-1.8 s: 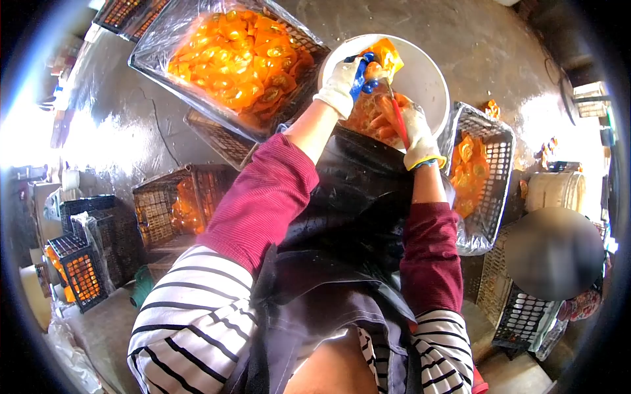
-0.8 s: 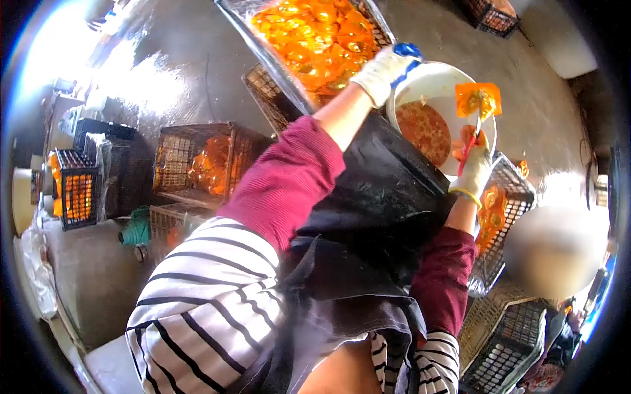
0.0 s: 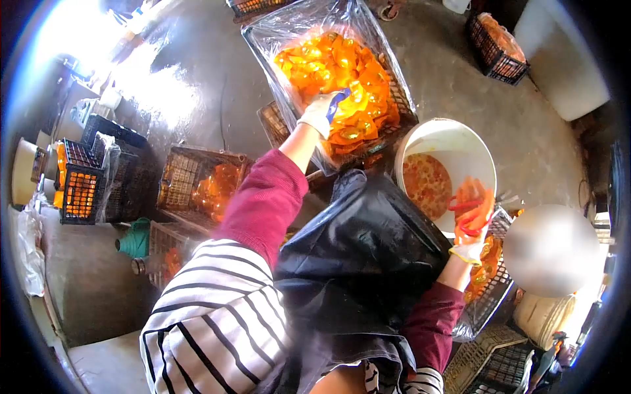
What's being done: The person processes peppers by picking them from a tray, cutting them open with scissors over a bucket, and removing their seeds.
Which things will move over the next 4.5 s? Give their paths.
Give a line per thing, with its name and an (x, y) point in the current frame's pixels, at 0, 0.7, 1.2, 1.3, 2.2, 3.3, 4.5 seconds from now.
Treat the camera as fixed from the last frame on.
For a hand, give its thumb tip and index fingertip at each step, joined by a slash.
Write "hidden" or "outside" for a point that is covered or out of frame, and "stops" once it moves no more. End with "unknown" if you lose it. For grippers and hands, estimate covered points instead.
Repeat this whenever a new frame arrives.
red-handled scissors: (473, 209) (441, 190) (443, 185) (443, 189) (449, 190) (457, 194) (502, 228)
orange pepper piece: hidden (374, 83) (449, 145) (449, 149) (456, 152) (462, 156) hidden
left hand: (348, 96)/(346, 94) (355, 84)/(364, 83) (447, 123)/(453, 122) (450, 129)/(455, 128) (454, 156)/(446, 149) (455, 158)/(450, 149) (392, 96)/(378, 79)
right hand: (490, 194)/(480, 182) (430, 187)/(433, 178) (435, 185)/(441, 171) (437, 187)/(440, 175) (445, 179)/(443, 177) (456, 187)/(450, 182) (519, 228)/(509, 201)

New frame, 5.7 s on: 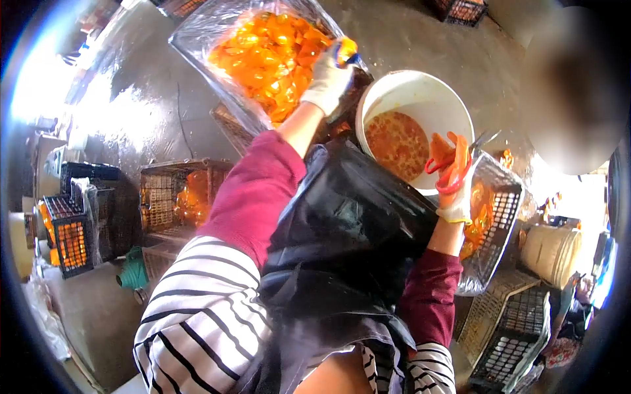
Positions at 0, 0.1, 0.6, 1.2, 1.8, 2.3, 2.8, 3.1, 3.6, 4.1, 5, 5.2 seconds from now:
red-handled scissors: (459, 163) (457, 158) (421, 150) (432, 143) (429, 143) (427, 146) (432, 146) (429, 144) (428, 142) (483, 185) (457, 156) (453, 158)
orange pepper piece: (346, 49) (380, 85) (400, 83) (432, 100) (431, 108) (425, 116) (425, 111) (425, 110) (424, 112) hidden hidden hidden
left hand: (356, 65)/(349, 55) (376, 88)/(374, 76) (396, 70)/(408, 71) (419, 106)/(419, 100) (413, 115)/(411, 115) (406, 112)/(400, 116) (417, 94)/(421, 93) (417, 108)/(413, 104) (413, 101)/(408, 98) (451, 91)/(452, 93) (277, 66)/(272, 53) (278, 58)/(285, 53)
right hand: (463, 147)/(454, 138) (460, 144)/(450, 135) (406, 148)/(407, 139) (424, 140)/(422, 138) (420, 140)/(422, 137) (420, 142)/(419, 141) (423, 137)/(416, 135) (422, 139)/(414, 137) (424, 142)/(416, 141) (509, 187)/(487, 156) (476, 137)/(461, 124) (471, 137)/(452, 127)

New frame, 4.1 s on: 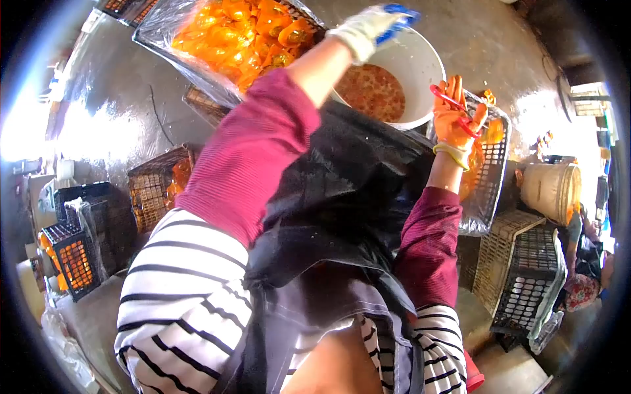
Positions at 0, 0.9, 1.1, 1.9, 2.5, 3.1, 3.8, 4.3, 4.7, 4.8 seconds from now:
red-handled scissors: (460, 108) (425, 83) (421, 84) (385, 82) (388, 78) (390, 77) (395, 80) (398, 81) (462, 108) (464, 109)
orange pepper piece: hidden hidden (244, 31) (369, 43) (375, 41) (382, 45) (388, 44) (393, 47) hidden hidden
left hand: (402, 20)/(405, 23) (237, 41)/(231, 30) (236, 31)/(242, 25) (359, 22)/(371, 24) (372, 46)/(369, 48) (370, 49)/(369, 45) (385, 49)/(382, 51) (384, 51)/(382, 49) (377, 17)/(386, 24) (399, 36)/(401, 41)
right hand: (487, 106)/(458, 80) (440, 61)/(422, 52) (434, 60)/(414, 56) (373, 78)/(368, 75) (380, 75)/(376, 76) (384, 71)/(380, 70) (381, 70)/(373, 74) (396, 78)/(396, 74) (492, 105)/(470, 80) (491, 107)/(470, 82)

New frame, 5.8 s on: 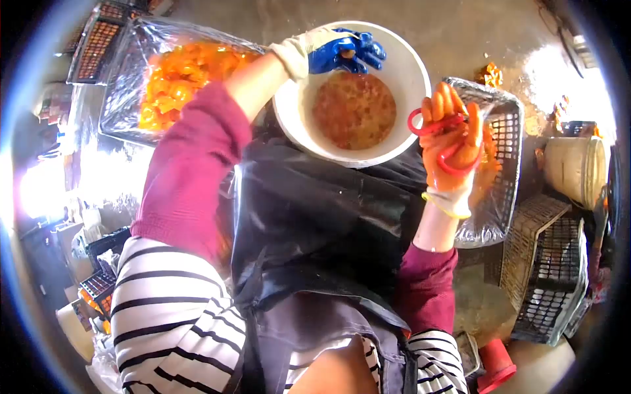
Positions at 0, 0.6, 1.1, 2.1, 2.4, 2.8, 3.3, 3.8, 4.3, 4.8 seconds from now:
red-handled scissors: (450, 133) (409, 127) (372, 122) (334, 95) (336, 94) (319, 95) (326, 96) (355, 132) (397, 111) (362, 115)
plastic-lined crate of orange pepper pieces: (182, 81) (182, 81) (187, 95) (180, 98) (184, 102) (186, 99) (183, 103) stops
orange pepper piece: hidden hidden hidden hidden hidden hidden hidden (178, 105) (264, 49) (276, 71)
left hand: (367, 49)/(383, 58) (323, 37)/(336, 32) (129, 103)/(111, 92) (128, 96)/(110, 89) (126, 91)/(109, 86) (125, 91)/(110, 86) (189, 105)/(177, 85) (176, 104)/(173, 87) (267, 56)/(259, 47) (259, 52)/(283, 39)
right hand: (477, 110)/(452, 89) (426, 111)/(403, 101) (383, 91)/(357, 79) (324, 71)/(321, 74) (325, 72)/(324, 76) (305, 82)/(304, 80) (310, 88)/(309, 81) (351, 99)/(338, 98) (393, 101)/(382, 93) (344, 115)/(342, 102)

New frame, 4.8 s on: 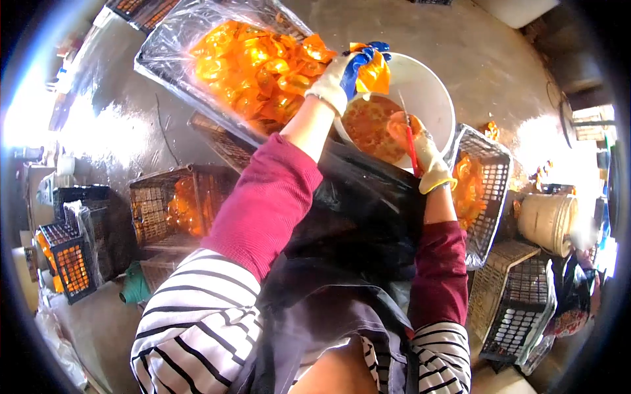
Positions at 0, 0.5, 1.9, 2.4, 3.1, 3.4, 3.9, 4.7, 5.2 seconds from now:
red-handled scissors: (408, 130) (415, 128) (419, 126) (464, 150) (409, 142) (402, 135) (402, 129) stops
orange pepper piece: (372, 71) (399, 83) (407, 90) hidden hidden hidden hidden hidden hidden
orange pepper piece: hidden hidden hidden hidden (297, 52) (390, 89) (392, 81) (384, 79) (381, 82)
left hand: (370, 50)/(385, 50) (392, 92)/(393, 85) (383, 99)/(382, 75) (250, 82)/(266, 50) (296, 56)/(297, 34) (382, 67)/(389, 64) (378, 87)/(373, 79) (374, 82)/(382, 88) (374, 83)/(382, 89)
right hand: (396, 126)/(394, 116) (408, 123)/(406, 120) (423, 117)/(419, 110) (486, 147)/(466, 123) (403, 121)/(398, 114) (387, 128)/(384, 117) (393, 122)/(394, 116) (388, 122)/(399, 111) (387, 125)/(392, 115)

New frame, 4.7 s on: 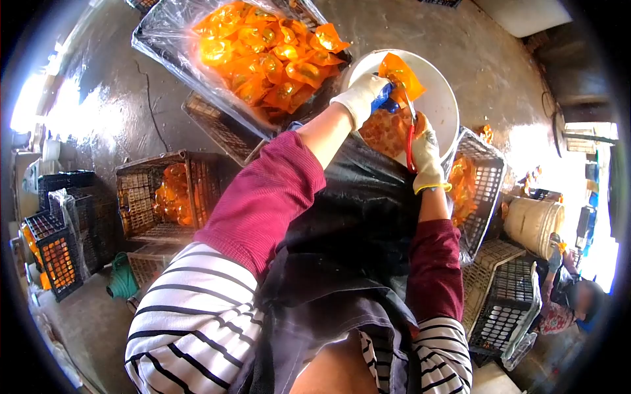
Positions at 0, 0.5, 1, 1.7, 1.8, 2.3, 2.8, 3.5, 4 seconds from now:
red-handled scissors: (411, 126) (409, 127) (414, 125) (414, 129) (416, 130) (423, 132) (446, 153) (453, 144) (442, 148)
orange pepper piece: (400, 78) (396, 81) (403, 84) (405, 89) (406, 88) (413, 89) (468, 90) hidden hidden
left hand: (390, 80)/(397, 87) (389, 81)/(396, 88) (389, 85)/(387, 93) (398, 77)/(396, 82) (392, 78)/(391, 79) (414, 90)/(417, 92) (383, 73)/(377, 59) (298, 57)/(296, 46) (317, 24)/(324, 17)
right hand: (401, 122)/(410, 111) (398, 124)/(402, 114) (407, 125)/(410, 114) (404, 120)/(400, 119) (407, 120)/(402, 120) (417, 121)/(413, 118) (458, 127)/(446, 116) (473, 127)/(456, 112) (460, 130)/(442, 119)

